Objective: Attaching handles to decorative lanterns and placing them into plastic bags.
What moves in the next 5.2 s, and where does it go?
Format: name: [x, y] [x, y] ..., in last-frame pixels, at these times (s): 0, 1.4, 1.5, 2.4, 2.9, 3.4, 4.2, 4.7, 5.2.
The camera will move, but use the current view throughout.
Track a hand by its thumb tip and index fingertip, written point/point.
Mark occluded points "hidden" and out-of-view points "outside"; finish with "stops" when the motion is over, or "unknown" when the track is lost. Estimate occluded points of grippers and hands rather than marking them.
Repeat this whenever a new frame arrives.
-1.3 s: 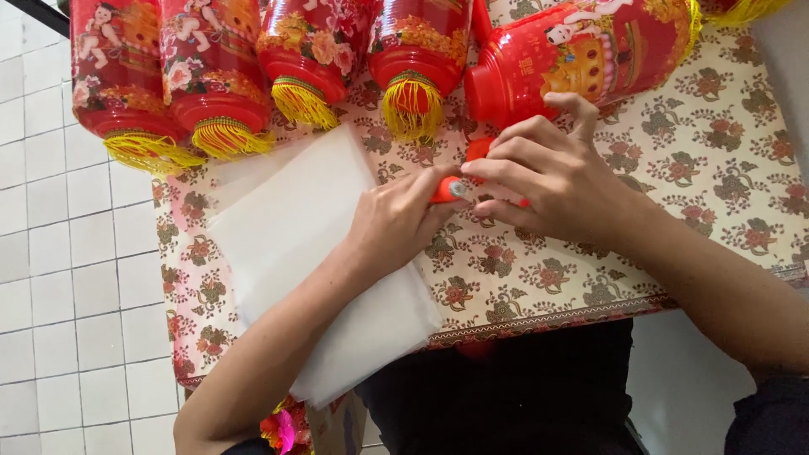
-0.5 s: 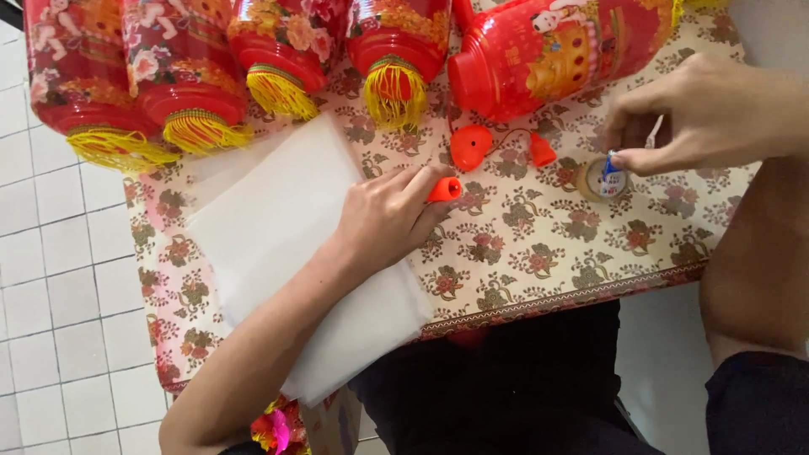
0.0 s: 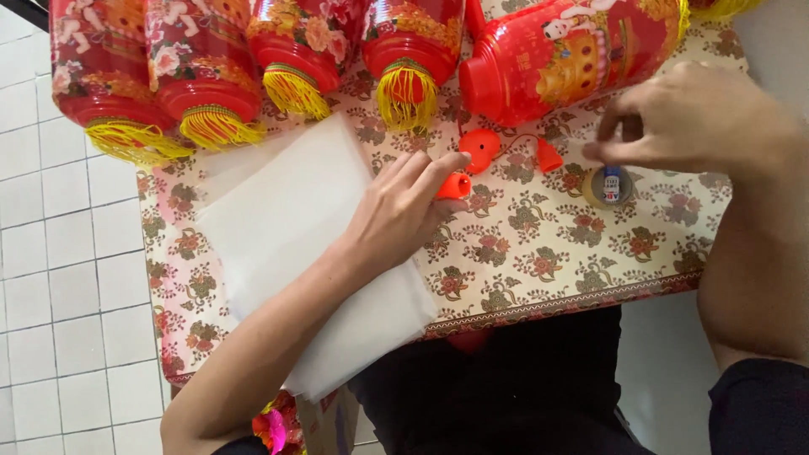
orange-red handle tube: [451, 187] [415, 147] [415, 146] [429, 168] [433, 168] [452, 186] [460, 189] [456, 193] [437, 192]
orange-red handle cap with wire: [547, 155] [547, 155] [547, 155] [547, 155] [541, 172] [501, 151] [490, 186] [485, 188] [477, 189]
blue and white battery: hidden [532, 98] [578, 76] [608, 174] stops
left hand: [458, 196]/[462, 165] [417, 155]/[412, 134] [411, 159]/[404, 136] [445, 178]/[426, 153] [447, 179]/[428, 152] [456, 194]/[448, 169] [467, 204]/[460, 170] [466, 205]/[459, 172] [460, 187]/[458, 180]
right hand: [587, 166]/[608, 151] [547, 106]/[522, 112] [594, 69]/[569, 63] [594, 178]/[577, 153] [553, 172]/[529, 159] [502, 164]/[502, 136] [492, 195]/[485, 175] [484, 195]/[479, 179] [482, 196]/[473, 174]

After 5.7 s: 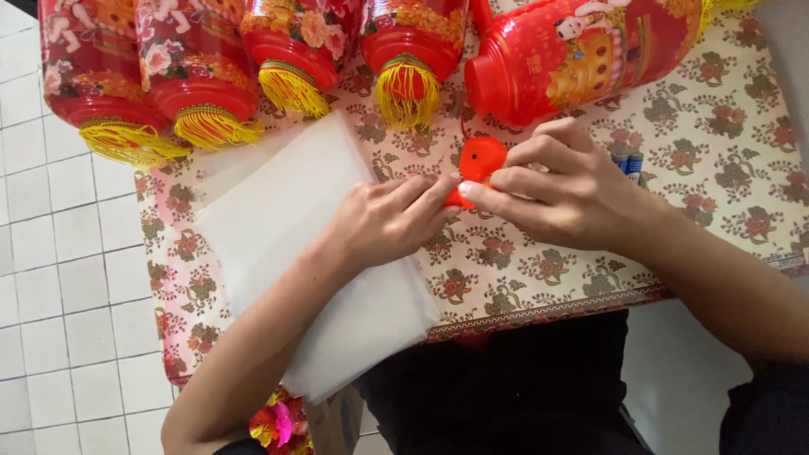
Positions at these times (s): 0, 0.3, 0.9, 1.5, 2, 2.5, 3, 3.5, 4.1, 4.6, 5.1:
red lantern with yellow tassel: [584, 49] [584, 49] [584, 49] [584, 49] [584, 49] [584, 49] [584, 49] [584, 49] [584, 49] [580, 69] [600, 55]
orange-red handle tube: [451, 197] [455, 193] [446, 182] [448, 171] [446, 170] [442, 170] [437, 175] [439, 174] [450, 179] [429, 179] [399, 174]
orange-red handle cap with wire: [470, 197] [476, 188] [477, 178] [483, 165] [487, 162] [485, 160] [480, 166] [481, 168] [486, 171] [459, 185] [403, 166]
left hand: [452, 204]/[453, 177] [465, 206]/[457, 175] [458, 194]/[427, 180] [449, 181]/[433, 164] [454, 189]/[437, 152] [446, 179]/[433, 153] [450, 179]/[429, 152] [452, 181]/[438, 153] [444, 177]/[447, 166] [408, 167]/[423, 159] [453, 189]/[415, 153]
right hand: [484, 194]/[465, 189] [476, 191]/[475, 176] [481, 184]/[479, 161] [490, 172]/[485, 144] [491, 170]/[487, 140] [484, 172]/[484, 141] [479, 172]/[476, 148] [477, 170]/[475, 154] [478, 175]/[478, 158] [544, 172]/[557, 17] [541, 138]/outside

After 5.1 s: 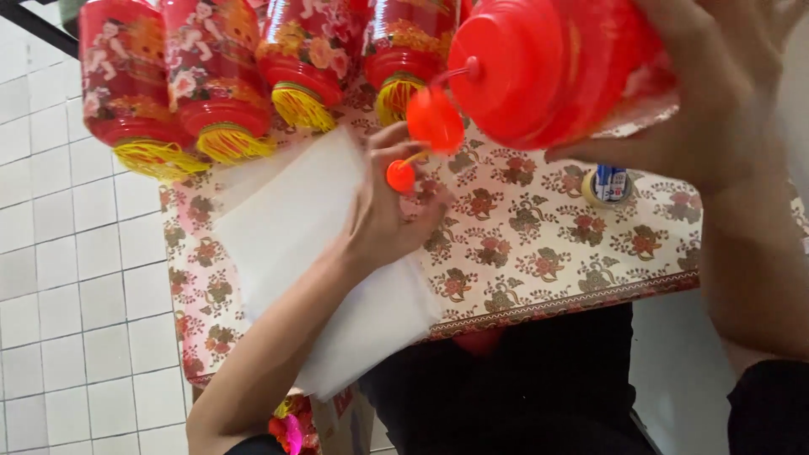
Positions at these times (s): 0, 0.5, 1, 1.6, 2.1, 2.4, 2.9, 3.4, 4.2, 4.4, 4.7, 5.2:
red lantern with yellow tassel: [569, 63] [405, 113] [427, 128] [456, 145] [477, 169] [465, 161] [461, 135] [443, 134] [403, 120] [398, 116] [393, 119] [384, 111]
orange-red handle tube: [399, 177] [379, 160] [358, 142] [382, 160] [405, 164] [390, 159] [391, 159] [380, 151] [333, 131] [328, 132] [326, 123] [313, 121]
orange-red handle cap with wire: [403, 171] [376, 145] [346, 117] [371, 133] [401, 139] [383, 135] [382, 129] [372, 122] [323, 107] [316, 108] [318, 98] hidden
left hand: [450, 190]/[414, 157] [403, 189]/[377, 114] [393, 172]/[392, 113] [429, 200]/[415, 123] [453, 210]/[424, 145] [423, 190]/[410, 138] [411, 182]/[402, 114] [395, 166]/[398, 117] [341, 157]/[364, 109] [340, 160]/[360, 110] [329, 157]/[371, 116] [323, 152]/[354, 110]
right hand: [526, 140]/outside [457, 149]/[463, 16] [472, 198]/[444, 177] [511, 247]/[434, 182] [503, 149]/[503, 48] [464, 267]/[428, 232] [502, 147]/[504, 72] [456, 235]/[431, 170] [434, 290]/[456, 182] [427, 261]/[460, 239] [431, 259]/[449, 268] [439, 270]/[448, 264]

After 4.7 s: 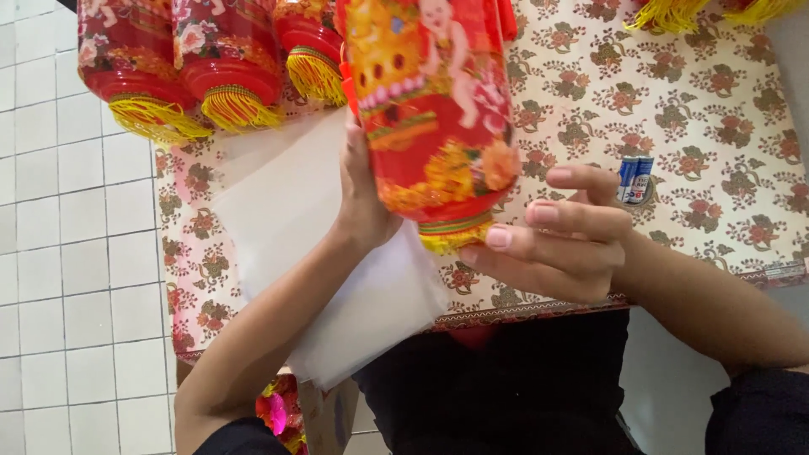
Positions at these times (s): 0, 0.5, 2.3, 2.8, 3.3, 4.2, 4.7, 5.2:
red lantern with yellow tassel: [430, 95] [414, 87] [488, 118] [488, 125] [485, 95] [477, 108] [464, 95] [525, 130]
orange-red handle tube: [350, 95] [335, 92] [398, 138] [401, 138] [400, 148] [400, 149] [415, 166] [441, 188]
orange-red handle cap with wire: [345, 66] hidden [388, 104] [393, 107] [391, 110] [387, 112] [386, 137] [430, 160]
left hand: [353, 132]/[397, 92] [345, 126]/[378, 85] [460, 214]/[432, 103] [444, 204]/[445, 125] [423, 184]/[433, 132] [421, 165]/[451, 151] [460, 190]/[454, 167] [478, 220]/[479, 176]
right hand: [452, 250]/[476, 260] [459, 262]/[472, 256] [615, 127]/[459, 75] [526, 158]/[614, 34] [458, 302]/[471, 221] [573, 100]/[571, 24] [498, 146]/[506, 110] [540, 187]/[516, 135]

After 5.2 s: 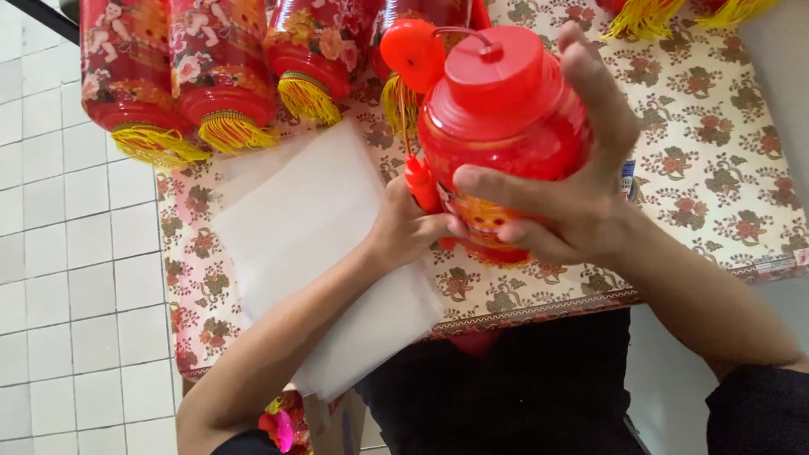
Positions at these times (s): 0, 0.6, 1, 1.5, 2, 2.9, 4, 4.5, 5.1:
red lantern with yellow tassel: [503, 142] [494, 133] [474, 113] [450, 110] [446, 109] [436, 106] [460, 111] [468, 120] [488, 129]
orange-red handle tube: [429, 200] [427, 195] [416, 184] [402, 189] [394, 184] [393, 178] [401, 179] [397, 183] [412, 179]
orange-red handle cap with wire: [417, 173] [410, 166] [402, 143] [381, 125] [375, 124] [363, 122] [385, 155] [383, 164] [401, 156]
left hand: [465, 229]/[466, 186] [439, 207]/[459, 165] [441, 189]/[449, 150] [395, 155]/[434, 147] [377, 155]/[421, 139] [385, 150]/[425, 131] [419, 186]/[427, 167] [417, 199]/[441, 155] [430, 187]/[440, 134]
right hand: [517, 195]/[492, 148] [574, 108]/[520, 39] [533, 131]/[564, 20] [500, 188]/[498, 86] [500, 220]/[501, 101] [471, 226]/[486, 119] [531, 156]/[548, 58] [532, 188]/[555, 71] [569, 101]/[512, 73]

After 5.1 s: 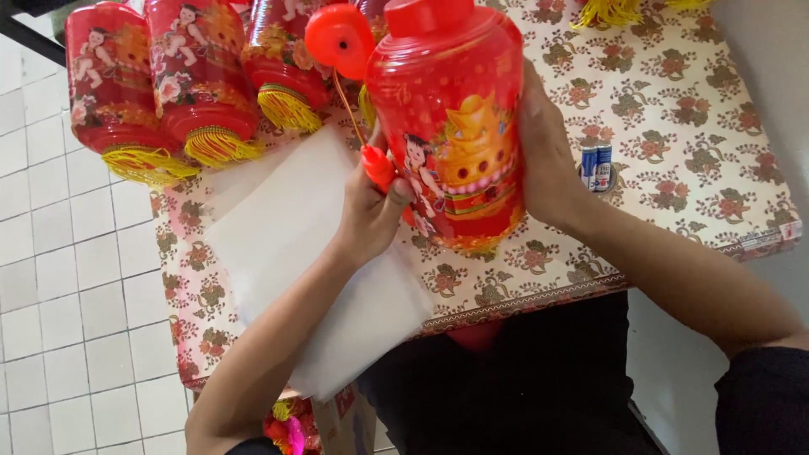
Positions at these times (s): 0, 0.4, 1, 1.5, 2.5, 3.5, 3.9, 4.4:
red lantern with yellow tassel: [451, 126] [427, 117] [306, 81] [255, 106] [341, 161] [310, 225] [319, 244] [329, 247]
orange-red handle tube: [386, 179] [367, 177] [236, 135] [126, 115] hidden [264, 167] [274, 184] [276, 192]
orange-red handle cap with wire: [373, 158] [345, 148] [189, 100] [92, 91] [274, 120] [279, 155] [288, 174] [291, 179]
clear plastic bag: [317, 258] [317, 258] [317, 258] [327, 280] [619, 123] [573, 210] [573, 210] [554, 218]
left hand: [401, 186]/[411, 134] [372, 157]/[373, 101] [239, 104]/[230, 73] [149, 107]/[187, 100] [282, 207]/[252, 145] [266, 179]/[289, 170] [289, 203]/[307, 220] [315, 228]/[343, 226]
right hand: [516, 94]/[469, 70] [489, 141]/[504, 42] [378, 277]/[372, 255] [400, 243]/[388, 242] [785, 5]/outside [559, 192]/[541, 160] [465, 260]/[476, 237] [505, 192]/[505, 187]

